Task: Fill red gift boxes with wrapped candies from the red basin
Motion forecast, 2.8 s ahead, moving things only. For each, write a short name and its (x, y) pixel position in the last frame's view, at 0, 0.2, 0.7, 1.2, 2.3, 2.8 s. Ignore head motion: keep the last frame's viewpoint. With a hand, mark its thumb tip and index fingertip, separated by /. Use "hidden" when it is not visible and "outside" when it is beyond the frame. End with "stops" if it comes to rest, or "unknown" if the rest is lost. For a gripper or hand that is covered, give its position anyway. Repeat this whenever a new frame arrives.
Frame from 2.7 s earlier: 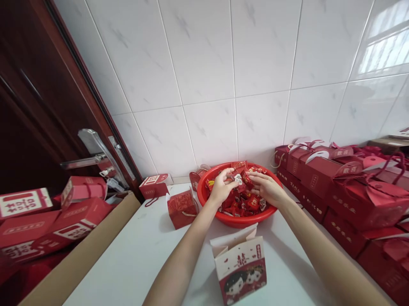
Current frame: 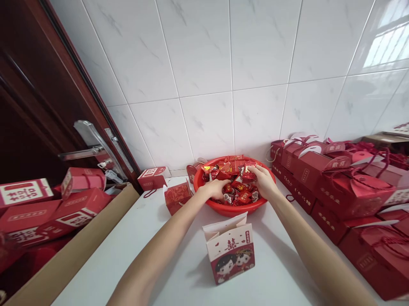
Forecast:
left hand: (224, 204)/(231, 184) (227, 207)/(232, 188) (228, 208)/(227, 201) (232, 204)/(231, 201) (226, 184)/(237, 174) (232, 184)/(236, 172)

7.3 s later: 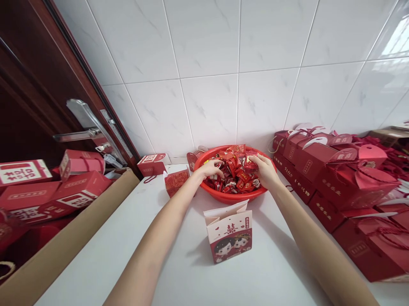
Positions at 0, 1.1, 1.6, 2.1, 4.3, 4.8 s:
left hand: (223, 177)/(226, 164) (224, 158)/(227, 153) (223, 172)/(221, 154) (231, 170)/(224, 173) (223, 186)/(218, 184) (224, 181)/(221, 180)

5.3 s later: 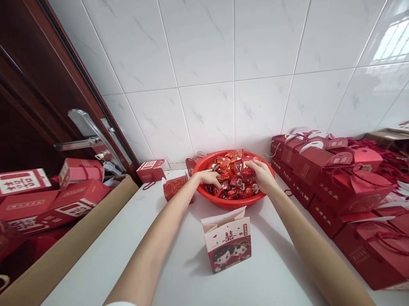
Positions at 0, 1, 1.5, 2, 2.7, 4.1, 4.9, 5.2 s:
left hand: (223, 191)/(221, 185) (224, 172)/(223, 165) (221, 168)/(221, 160) (221, 166)/(219, 160) (214, 170)/(218, 165) (221, 195)/(228, 186) (227, 192)/(229, 189) (224, 186)/(229, 183)

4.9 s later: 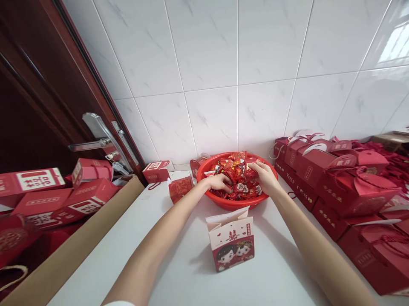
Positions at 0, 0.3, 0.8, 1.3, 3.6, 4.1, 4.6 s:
left hand: (231, 193)/(232, 190) (227, 187)/(233, 184) (226, 170)/(223, 170) (223, 174)/(221, 169) (232, 199)/(236, 200) unknown

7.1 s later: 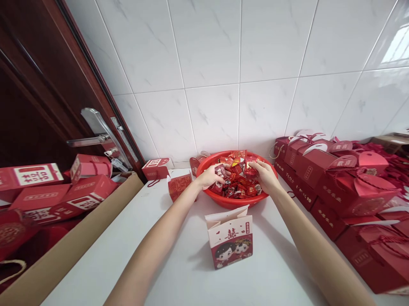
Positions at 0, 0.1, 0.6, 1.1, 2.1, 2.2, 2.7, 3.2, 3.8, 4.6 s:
bunch of red wrapped candies: (251, 169) (251, 170) (248, 167) (245, 173) (255, 169) (256, 169) (257, 169) (257, 169) (254, 168) (261, 158)
orange-red wrapped candy: hidden hidden hidden hidden hidden hidden hidden (226, 166) (226, 168) (236, 230)
left hand: (225, 185)/(232, 168) (226, 184)/(231, 167) (224, 180)/(228, 164) (225, 179)/(229, 163) (226, 181)/(233, 178) (228, 182)/(233, 181) (231, 185)/(236, 178) (230, 171)/(230, 162) (229, 175)/(231, 163) (228, 229)/(234, 233)
right hand: (246, 162)/(251, 168) (246, 163)/(251, 167) (244, 167)/(249, 168) (239, 172)/(239, 172) (253, 161)/(254, 164) (253, 161)/(255, 164) (253, 160)/(256, 164) (254, 161)/(257, 164) (251, 160)/(253, 163) (259, 153)/(257, 155)

